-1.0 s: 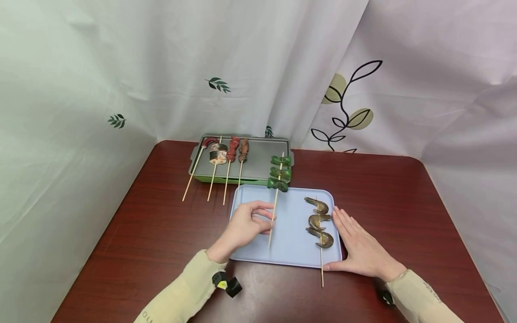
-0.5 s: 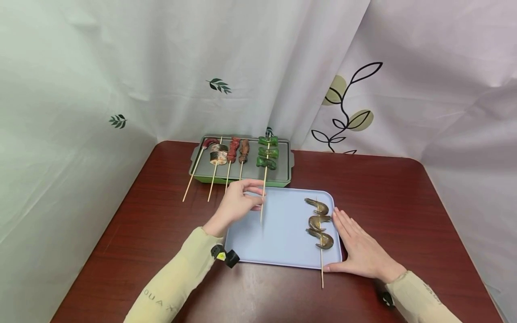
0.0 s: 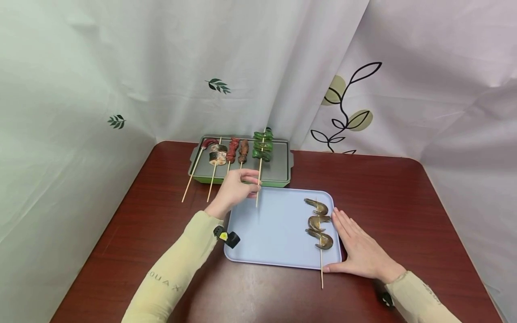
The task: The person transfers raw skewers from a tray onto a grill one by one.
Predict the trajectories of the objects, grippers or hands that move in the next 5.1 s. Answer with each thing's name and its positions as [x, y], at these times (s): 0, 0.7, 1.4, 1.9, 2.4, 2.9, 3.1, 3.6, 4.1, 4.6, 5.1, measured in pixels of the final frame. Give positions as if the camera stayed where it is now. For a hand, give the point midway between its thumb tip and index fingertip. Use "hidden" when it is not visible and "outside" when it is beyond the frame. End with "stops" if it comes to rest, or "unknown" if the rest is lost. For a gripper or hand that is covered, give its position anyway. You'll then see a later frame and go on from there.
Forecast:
left hand: [256, 181] [252, 182] [250, 177] [261, 183] [277, 216] [296, 254] [302, 267] [318, 284] [323, 287] [318, 276] [309, 267]

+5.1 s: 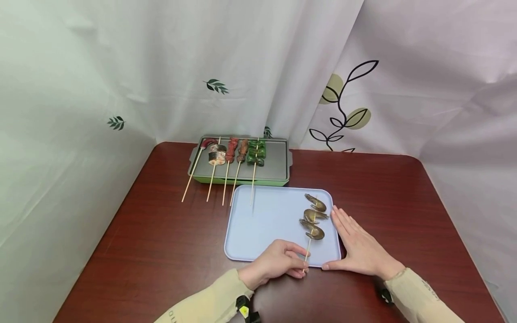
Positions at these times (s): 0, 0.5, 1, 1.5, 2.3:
shrimp skewer: [313, 217] [312, 217] [313, 208] [295, 167] [277, 161]
left hand: [307, 265] [304, 261] [299, 254] [286, 214] [273, 194]

